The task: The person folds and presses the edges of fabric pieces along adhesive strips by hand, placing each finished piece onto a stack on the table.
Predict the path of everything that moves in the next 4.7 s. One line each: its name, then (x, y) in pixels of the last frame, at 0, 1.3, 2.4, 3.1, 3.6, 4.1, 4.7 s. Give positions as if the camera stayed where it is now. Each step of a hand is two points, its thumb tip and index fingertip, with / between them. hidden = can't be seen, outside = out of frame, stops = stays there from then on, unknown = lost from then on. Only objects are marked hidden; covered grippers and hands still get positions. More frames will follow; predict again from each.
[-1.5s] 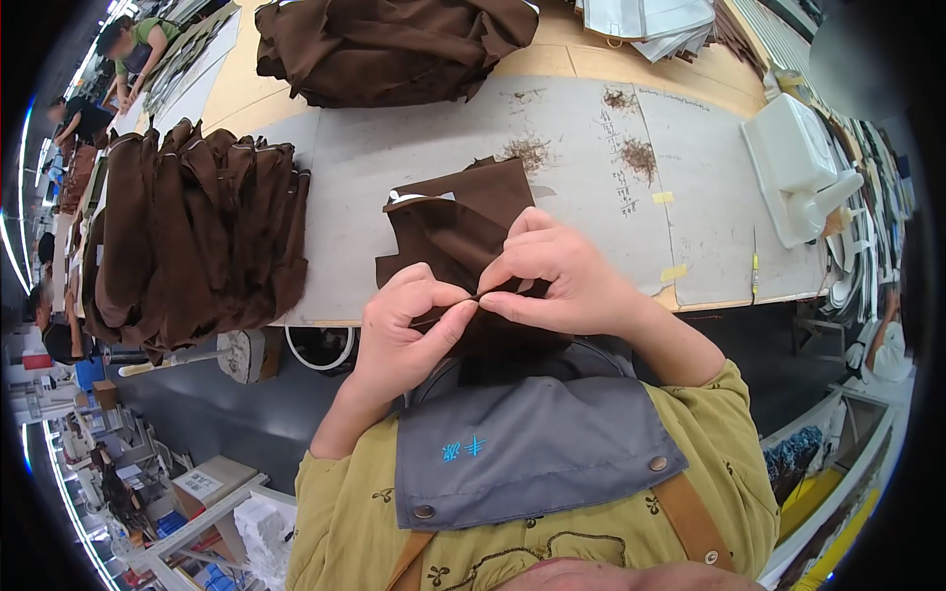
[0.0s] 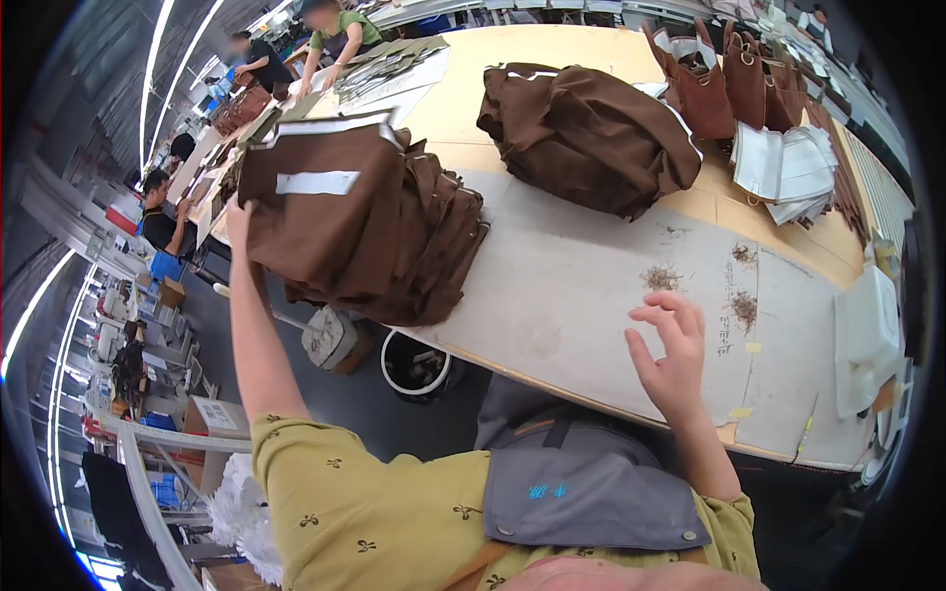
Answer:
brown fabric piece with white strips: (588, 126) (590, 112) (637, 338) (648, 361) (639, 374) stops
left hand: (249, 197)/(246, 190) (549, 325)/(555, 319) (687, 358)/(689, 316) (640, 362)/(644, 345) (628, 360)/(636, 353) (635, 374)/(630, 374) (634, 389)/(631, 388)
right hand: (636, 335)/(643, 319) (669, 117)/(673, 117) (607, 421)/(603, 408) (673, 357)/(672, 339) (677, 360)/(677, 360) (670, 387)/(672, 380) (652, 395)/(649, 386)

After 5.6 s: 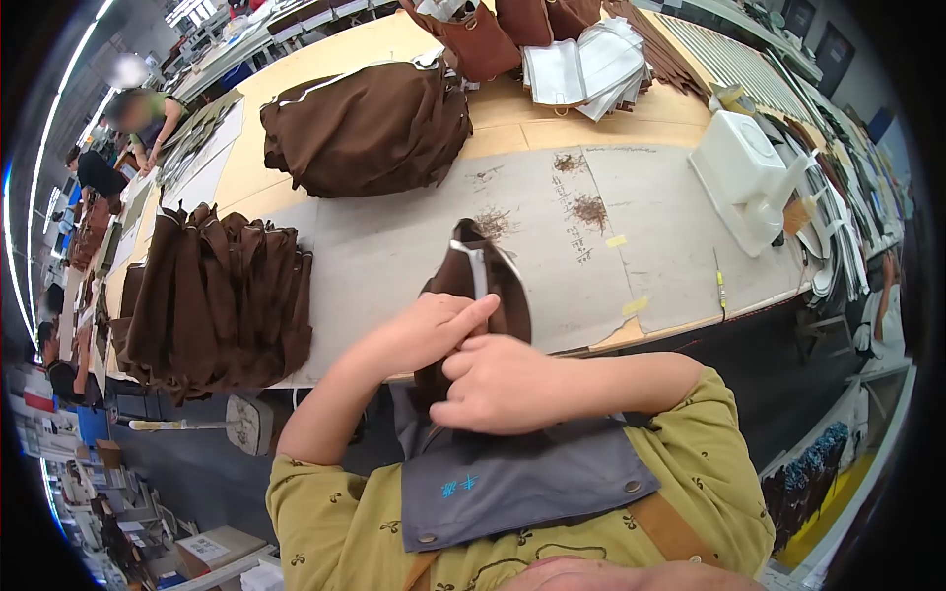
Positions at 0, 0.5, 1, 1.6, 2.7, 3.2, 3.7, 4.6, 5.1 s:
brown fabric piece with white strips: (476, 303) (452, 334) (433, 339) (467, 240) (436, 322) (444, 325) (444, 330) (462, 309) (382, 228)
left hand: (490, 297)/(472, 335) (476, 285)/(454, 278) (440, 277)/(431, 259) (427, 315)/(462, 303) (406, 337)/(425, 294) (419, 313)/(415, 299) (432, 319)/(433, 318) (417, 306)/(385, 244) (252, 226)/(251, 165)
right hand: (464, 421)/(465, 410) (418, 469)/(422, 458) (410, 465)/(402, 460) (437, 355)/(409, 286) (458, 325)/(469, 301) (460, 322)/(472, 301) (462, 317)/(467, 314) (489, 252)/(490, 253) (506, 236)/(509, 197)

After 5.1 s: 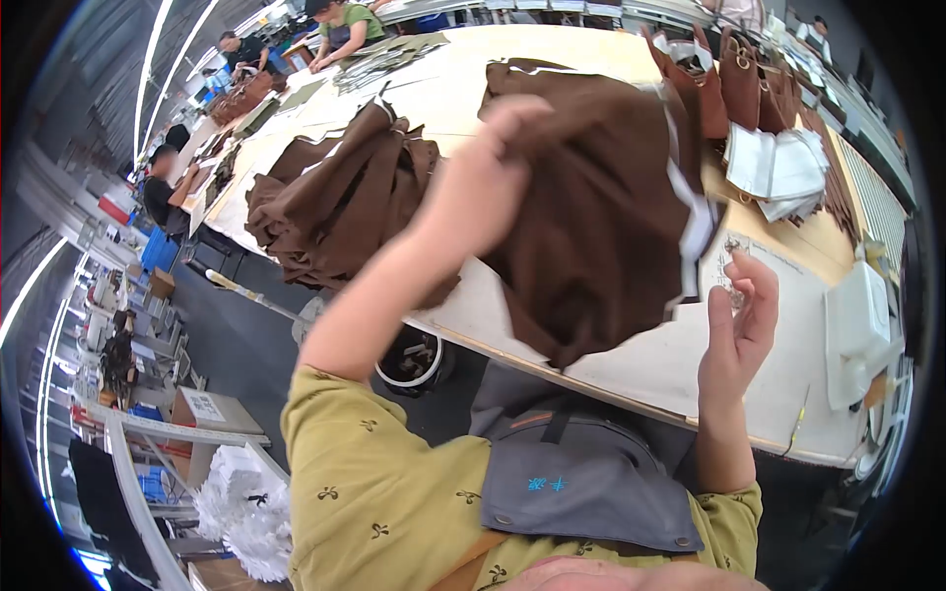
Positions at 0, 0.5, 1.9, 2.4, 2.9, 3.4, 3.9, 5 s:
brown fabric piece with white strips: (599, 229) (302, 164) (327, 148) stops
brown fabric piece with white strips: (586, 124) (586, 124) (583, 300) (581, 300) (581, 303) (582, 314) (578, 323) (590, 323)
left hand: (507, 165)/(534, 114) (243, 178)/(245, 168) (639, 300)/(668, 290) (628, 311)/(646, 303) (609, 322)/(617, 308) (570, 320)/(578, 303) (555, 307)/(564, 300) (584, 346)/(581, 343)
right hand: (710, 291)/(729, 263) (656, 282)/(656, 271) (613, 398)/(624, 394) (616, 397)/(629, 393) (635, 364)/(646, 351) (590, 345)/(587, 301) (597, 311)/(606, 307) (598, 346)/(603, 346)

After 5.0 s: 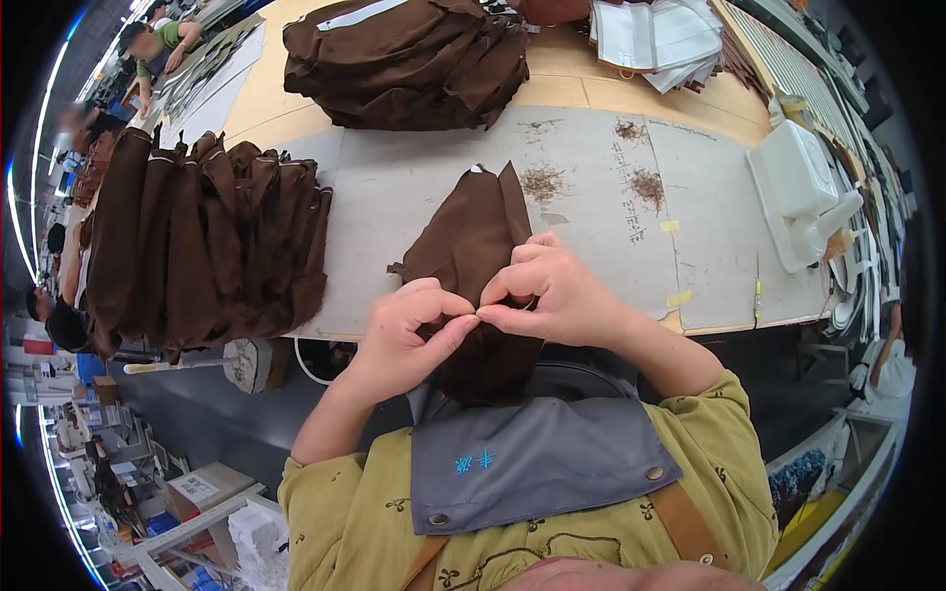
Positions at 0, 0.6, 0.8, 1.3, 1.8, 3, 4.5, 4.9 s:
brown fabric piece with white strips: (473, 284) (471, 292) (478, 288) (570, 245) (532, 329) (506, 305) (530, 257) (194, 258)
left hand: (471, 323)/(466, 320) (498, 200)/(482, 253) (494, 198)/(475, 212) (467, 312)/(504, 270) (431, 303)/(473, 278) (460, 300)/(472, 281) (536, 328)/(518, 221) (46, 192)/(38, 147)
right hand: (488, 318)/(494, 314) (456, 427)/(462, 416) (440, 432)/(443, 421) (483, 416)/(458, 412) (572, 361)/(529, 280) (527, 294)/(524, 279) (590, 210)/(587, 203) (573, 214)/(574, 187)

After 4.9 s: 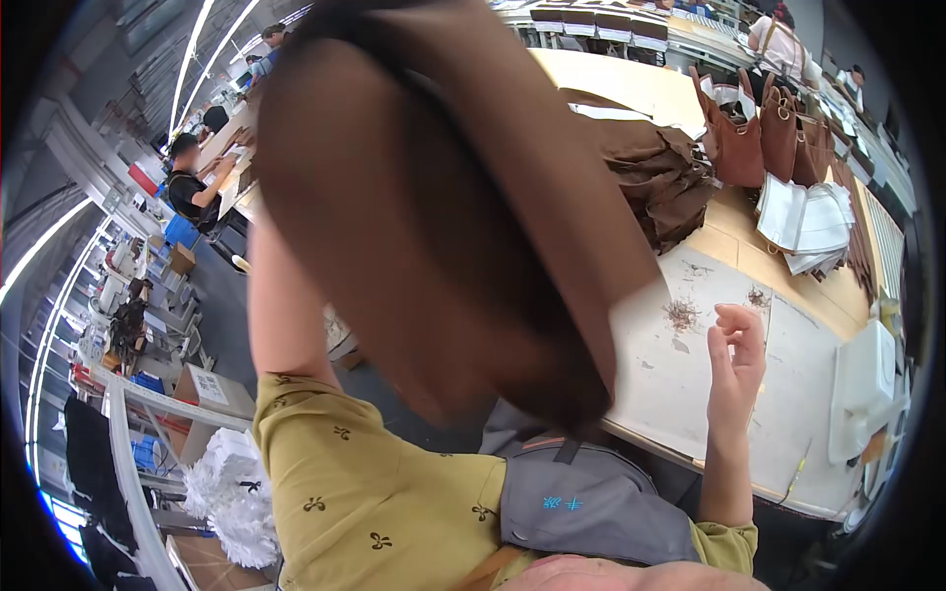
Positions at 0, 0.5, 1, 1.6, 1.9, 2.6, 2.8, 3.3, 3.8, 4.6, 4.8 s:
brown fabric piece with white strips: (451, 222) (357, 166) (379, 197) stops
brown fabric piece with white strips: (636, 155) (636, 155) (636, 155) (615, 149) (610, 190) (621, 318) (620, 332) (624, 334) (616, 329) (608, 358) (603, 365)
brown fabric piece with white strips: hidden hidden hidden hidden (627, 131) (645, 273) stops
left hand: (362, 75)/(381, 37) (305, 156)/(305, 145) (418, 232)/(400, 188) (562, 341)/(566, 324) (567, 344)/(570, 337) (606, 343)/(623, 330) (633, 342)/(656, 320) (672, 345)/(687, 336) (650, 351)/(660, 344) (568, 351)/(584, 346) (561, 354)/(578, 352)
right hand: (712, 332)/(719, 315) (675, 343)/(677, 333) (663, 348)/(663, 342) (666, 172)/(680, 142) (658, 261)/(659, 243) (648, 409)/(645, 396) (638, 424)/(635, 415) (626, 437)/(624, 429) (613, 446)/(618, 429) (594, 416)/(592, 360) (583, 437)/(584, 389)

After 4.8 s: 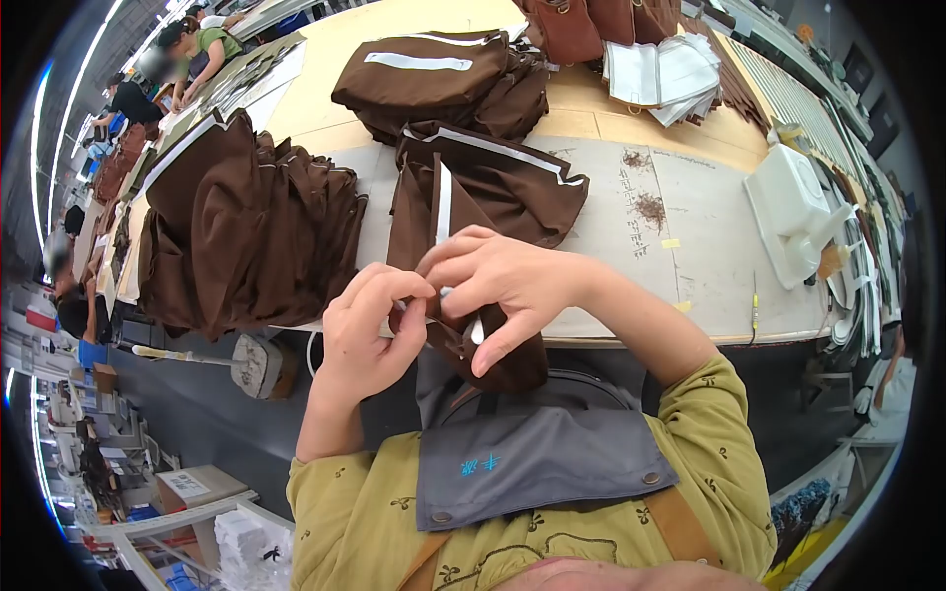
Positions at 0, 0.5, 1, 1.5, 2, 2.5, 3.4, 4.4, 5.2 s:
brown fabric piece with white strips: (467, 288) (460, 298) (463, 302) (465, 300) (466, 296) (469, 292) (465, 298) (602, 220) (610, 305)
left hand: (412, 297)/(423, 287) (399, 316)/(419, 290) (440, 319)/(442, 304) (454, 319)/(456, 318) (452, 315)/(454, 317) (466, 316)/(464, 317) (466, 314)/(477, 337) (477, 365)/(489, 349) (519, 319)/(501, 270)
right hand: (478, 374)/(458, 322) (467, 328)/(475, 302) (477, 321)/(494, 293) (491, 310)/(502, 301) (489, 307)/(492, 305) (489, 311)/(490, 306) (483, 351)/(486, 348) (640, 100)/(651, 103) (534, 325)/(526, 304)

